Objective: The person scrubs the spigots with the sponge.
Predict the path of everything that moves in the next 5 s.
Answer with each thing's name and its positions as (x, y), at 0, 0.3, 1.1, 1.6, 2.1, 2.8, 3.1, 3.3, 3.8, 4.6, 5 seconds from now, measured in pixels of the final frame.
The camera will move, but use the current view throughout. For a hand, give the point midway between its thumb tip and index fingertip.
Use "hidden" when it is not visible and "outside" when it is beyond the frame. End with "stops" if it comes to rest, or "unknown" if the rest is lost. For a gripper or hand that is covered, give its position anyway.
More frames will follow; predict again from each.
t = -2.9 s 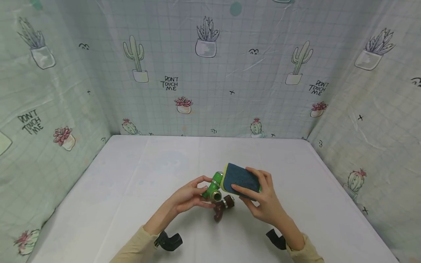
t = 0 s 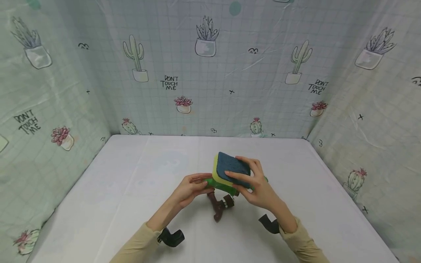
green plastic spigot: (220, 186) (220, 187) (217, 183) (218, 184) (217, 181) (215, 177) (215, 178) (214, 178) (211, 175) (212, 184) (211, 184)
blue and yellow sponge: (232, 170) (233, 170) (235, 171) (233, 170) (240, 173) (239, 178) (239, 180) (242, 180) (245, 178) (239, 179) (249, 178)
left hand: (209, 180) (210, 182) (209, 180) (209, 181) (205, 179) (205, 178) (204, 178) (202, 178) (201, 176) (208, 185) (203, 182)
right hand: (228, 182) (230, 181) (230, 181) (230, 180) (236, 184) (233, 189) (233, 190) (236, 190) (240, 189) (235, 192) (245, 190)

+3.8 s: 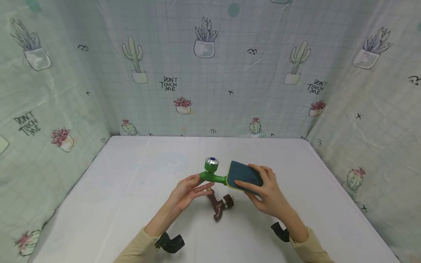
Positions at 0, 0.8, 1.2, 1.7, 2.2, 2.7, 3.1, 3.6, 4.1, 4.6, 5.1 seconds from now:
green plastic spigot: (210, 175) (212, 184) (211, 185) (210, 183) (211, 185) (213, 188) (208, 186) (189, 177) (183, 173) stops
blue and yellow sponge: (245, 178) (239, 179) (249, 178) (248, 179) (237, 186) (240, 188) (248, 184) (270, 183) (278, 181) stops
left hand: (201, 176) (208, 185) (203, 182) (201, 182) (207, 184) (207, 187) (200, 184) (182, 181) (176, 173) stops
right hand: (240, 189) (235, 192) (245, 190) (245, 191) (237, 194) (243, 190) (249, 189) (271, 188) (277, 185) stops

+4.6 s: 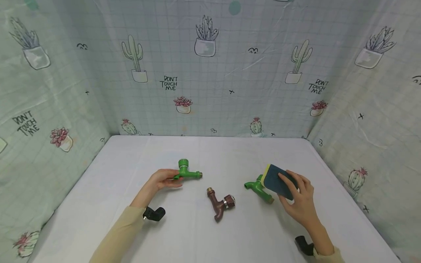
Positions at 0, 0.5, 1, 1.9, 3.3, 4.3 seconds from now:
left hand: (177, 172) (177, 172) (172, 172) (185, 173) (228, 215) (228, 210)

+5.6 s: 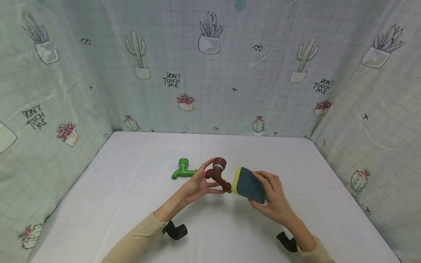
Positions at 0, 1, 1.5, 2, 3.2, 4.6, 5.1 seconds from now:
brown spigot: (218, 175) (223, 189) (221, 199) (223, 196) (220, 195) (217, 189) (225, 192)
blue and yellow sponge: (249, 185) (246, 189) (245, 190) (244, 190) (241, 187) (237, 190) (250, 183)
left hand: (210, 163) (219, 185) (219, 182) (218, 183) (214, 181) (210, 177) (210, 184)
right hand: (251, 188) (243, 192) (241, 194) (240, 194) (239, 191) (237, 194) (247, 187)

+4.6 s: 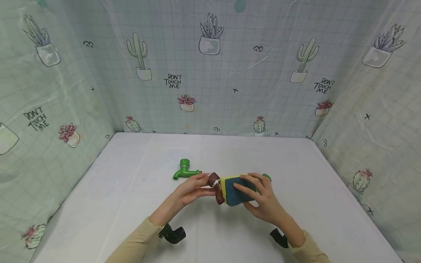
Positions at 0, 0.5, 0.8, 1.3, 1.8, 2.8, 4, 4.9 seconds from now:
brown spigot: (218, 189) (225, 192) (224, 191) (223, 189) (220, 187) (219, 184) (222, 185) (225, 184)
blue and yellow sponge: (238, 190) (250, 183) (251, 182) (249, 182) (241, 185) (239, 187) (242, 187) (245, 182)
left hand: (211, 177) (211, 184) (212, 186) (211, 185) (214, 184) (213, 184) (216, 184) (219, 180)
right hand: (238, 194) (247, 187) (249, 186) (245, 186) (237, 190) (235, 196) (238, 194) (242, 189)

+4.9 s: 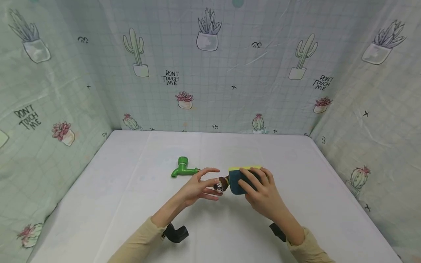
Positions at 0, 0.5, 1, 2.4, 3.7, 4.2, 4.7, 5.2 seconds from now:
brown spigot: (224, 183) (225, 185) (226, 187) (220, 188) (224, 183) (224, 187) (225, 189) (228, 191)
blue and yellow sponge: (245, 180) (249, 179) (249, 182) (240, 184) (245, 189) (242, 189) (244, 183) (250, 189)
left hand: (218, 178) (219, 184) (217, 189) (216, 186) (213, 182) (216, 187) (217, 187) (220, 192)
right hand: (241, 187) (246, 185) (246, 189) (236, 191) (240, 197) (240, 189) (240, 184) (247, 189)

